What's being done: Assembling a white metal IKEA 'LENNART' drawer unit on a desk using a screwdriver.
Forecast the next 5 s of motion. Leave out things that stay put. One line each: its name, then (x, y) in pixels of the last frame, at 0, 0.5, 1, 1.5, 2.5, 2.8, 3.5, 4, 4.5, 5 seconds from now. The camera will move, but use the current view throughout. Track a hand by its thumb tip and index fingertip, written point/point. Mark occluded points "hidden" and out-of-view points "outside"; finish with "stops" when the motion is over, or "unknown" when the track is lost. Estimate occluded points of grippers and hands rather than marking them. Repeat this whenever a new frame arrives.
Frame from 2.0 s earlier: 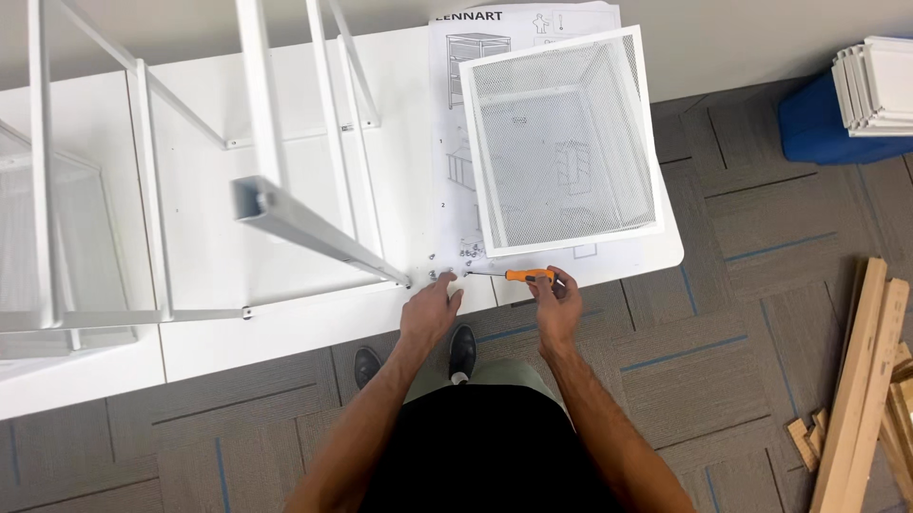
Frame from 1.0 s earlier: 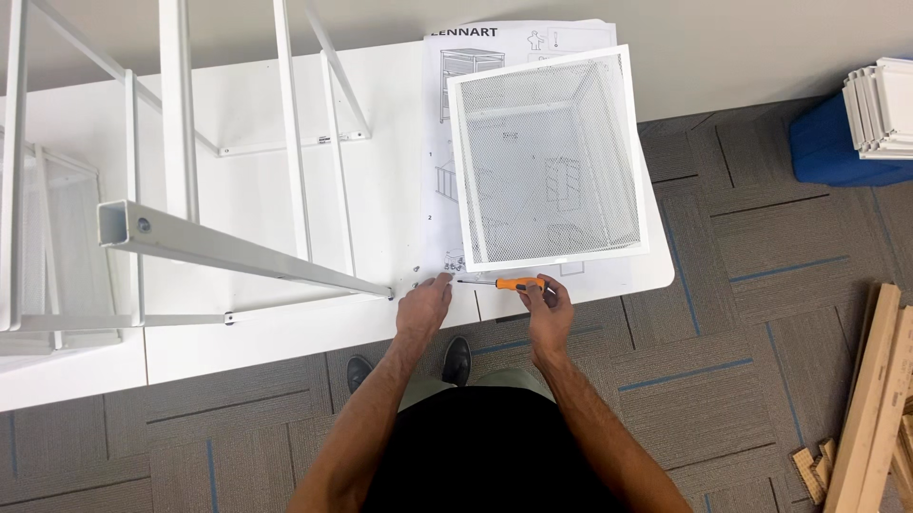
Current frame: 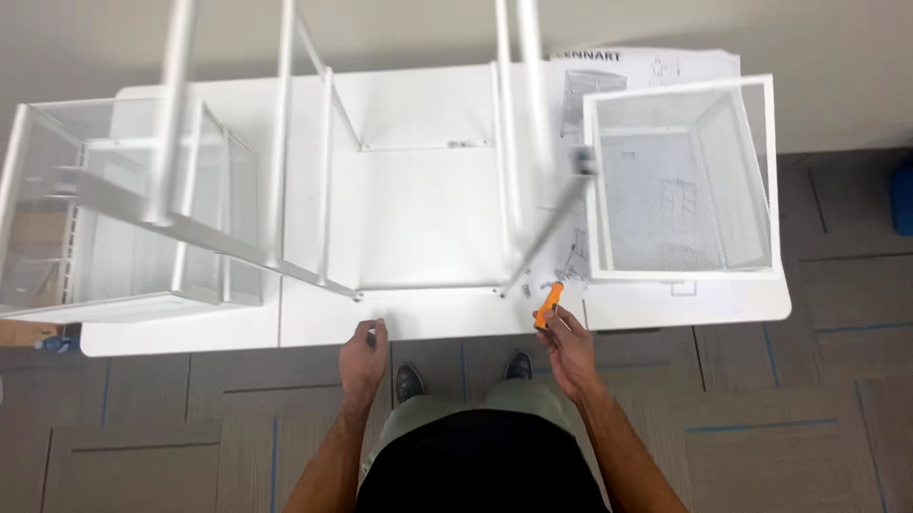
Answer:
orange-handled screwdriver: (553, 295) (540, 266) (514, 235) stops
white ladder-shaped side frame: (264, 150) (264, 150) (290, 150) (284, 140) (287, 139) (278, 141) (290, 142) (290, 140) (295, 143) (263, 147)
left hand: (384, 323)/(384, 327) (353, 305)/(330, 274) (346, 299)/(346, 281) (341, 291)/(343, 270) (343, 286)/(347, 284) (338, 284)/(344, 283) (338, 289)/(342, 280) (340, 296)/(342, 300) (342, 296)/(354, 278) (338, 257)/(345, 266)
right hand: (551, 308)/(548, 306) (525, 283)/(544, 279) (505, 257)/(520, 248) (506, 282)/(508, 252) (494, 290)/(497, 280) (468, 309)/(484, 316) (352, 295)/(361, 292) (358, 299)/(364, 290) (358, 298)/(369, 298) (362, 302)/(379, 303)

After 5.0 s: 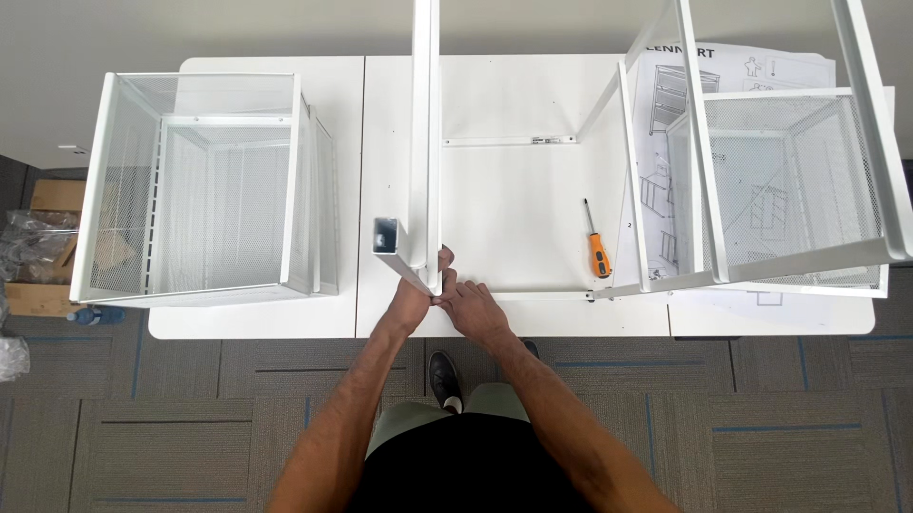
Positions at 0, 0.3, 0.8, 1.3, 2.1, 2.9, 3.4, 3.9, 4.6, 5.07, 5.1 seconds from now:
white ladder-shaped side frame: (427, 150) (430, 154) (419, 151) (412, 143) (414, 144) (409, 146) (400, 164) (405, 128) stops
left hand: (450, 260)/(456, 270) (442, 251)/(443, 267) (443, 252)/(436, 267) (439, 251)/(436, 267) (443, 229)/(446, 209) (429, 175)/(442, 172) (434, 138)/(442, 137) (431, 120)/(450, 138) (430, 131)/(443, 154) stops
right hand: (440, 300)/(454, 301) (442, 301)/(456, 303) (446, 307)/(452, 297) (468, 312)/(466, 293) (536, 312)/(536, 295) (553, 277)/(552, 268) (501, 215)/(499, 205) (452, 157)/(452, 136) (436, 151)/(437, 143) (435, 149)/(443, 140) (434, 149)/(444, 141)

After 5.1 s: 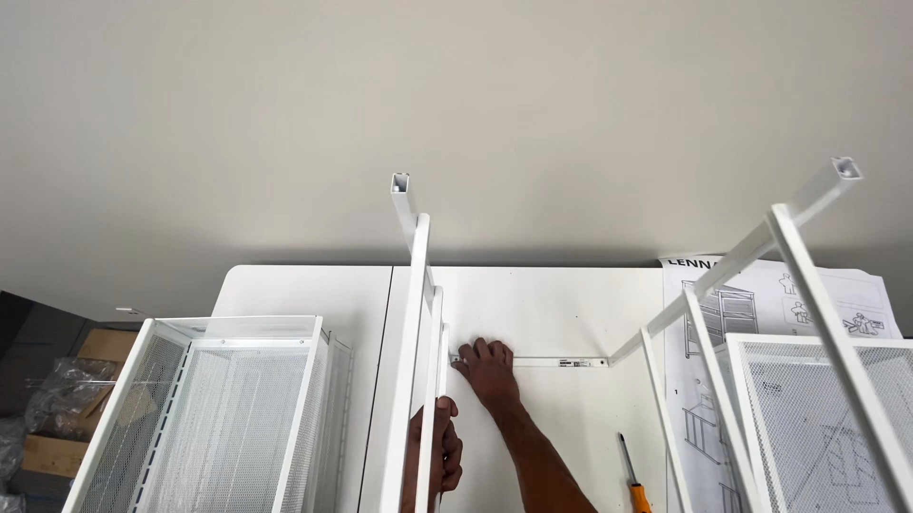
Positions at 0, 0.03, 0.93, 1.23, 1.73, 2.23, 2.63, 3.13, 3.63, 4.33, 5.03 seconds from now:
white ladder-shaped side frame: (421, 388) (424, 388) (357, 414) (353, 417) (389, 425) (359, 476) (432, 344) (474, 380) (502, 395) (512, 401) (493, 394)
left hand: (445, 399)/(455, 418) (444, 398)/(455, 417) (415, 408)/(422, 431) (412, 406)/(419, 431) (412, 410)/(413, 431) (460, 458)/(475, 478) (398, 487)/(455, 501) outside/(395, 501) (414, 506)/(424, 495) outside/(415, 504) outside
right hand: (456, 363)/(465, 353) (455, 363)/(466, 353) (454, 369)/(461, 353) (455, 376)/(461, 354) (472, 391)/(477, 367) (502, 392)/(500, 372) (588, 458)/(581, 479) outside outside outside outside

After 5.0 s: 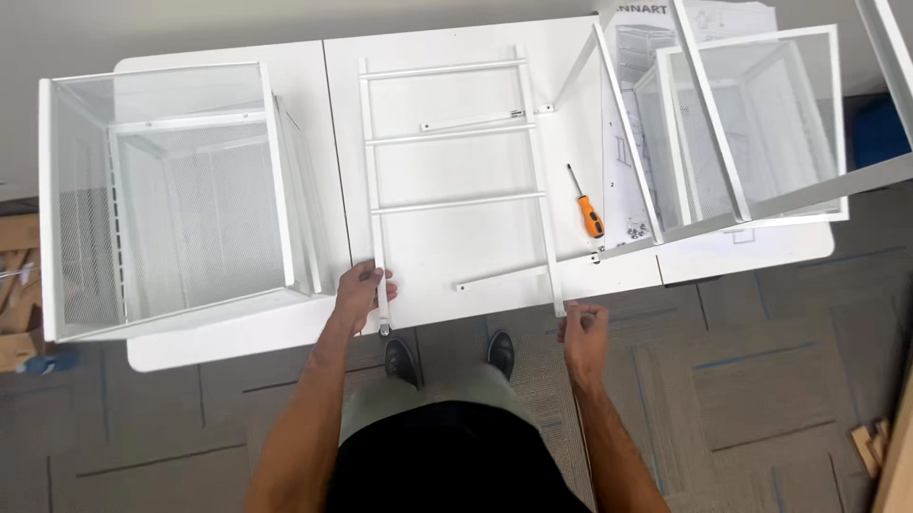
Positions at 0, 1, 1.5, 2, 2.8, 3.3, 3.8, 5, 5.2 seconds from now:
white ladder-shaped side frame: (452, 140) (457, 127) (455, 125) (455, 124) (445, 114) (439, 102) (436, 107) (445, 111) (445, 111)
white ladder-shaped side frame: (716, 107) (716, 107) (716, 107) (716, 107) (716, 107) (716, 107) (716, 107) (716, 107) (666, 113)
small caster wheel: (385, 331) (393, 318) (389, 317) (390, 319) (503, 288) (570, 270) (561, 270) (662, 228) (659, 225)
left hand: (382, 268)/(381, 262) (385, 247)/(399, 255) (384, 247)/(395, 255) (386, 245)/(397, 255) (369, 232)/(380, 240) (360, 223)/(374, 231) (374, 238)/(359, 231) (450, 260)/(439, 244) (487, 249)/(483, 243)
right hand: (569, 304)/(572, 309) (393, 315)/(385, 332) (383, 314)/(377, 327) (393, 309)/(382, 330) (474, 308)/(470, 312) (583, 263)/(572, 261) (566, 265)/(558, 270) (637, 226)/(648, 228) (633, 236)/(638, 219)

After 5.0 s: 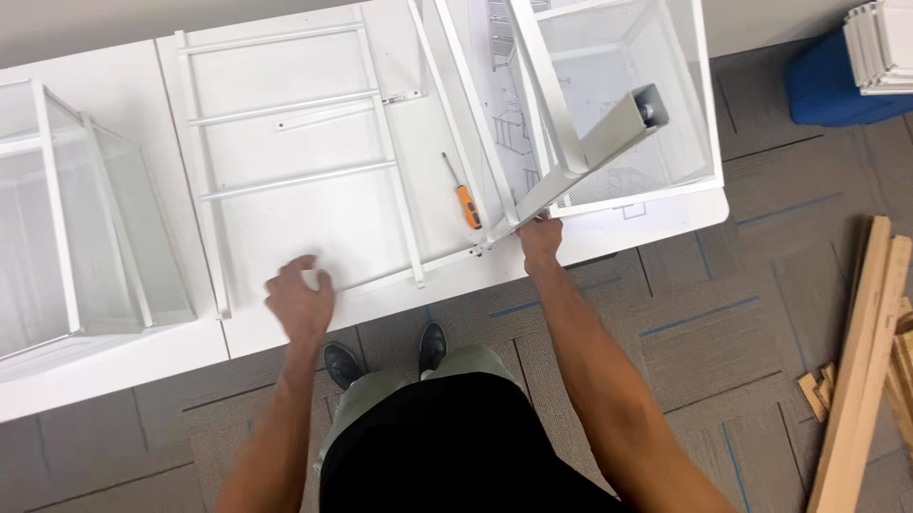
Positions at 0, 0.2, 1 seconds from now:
white ladder-shaped side frame: (499, 100) (498, 100) (516, 113)
small caster wheel: (542, 217) (536, 215) (510, 207)
left hand: (320, 274)/(308, 257) (362, 258)/(360, 250) (419, 241)/(413, 236)
right hand: (519, 217)/(535, 217) (500, 232)/(508, 212) (532, 256)/(501, 263)

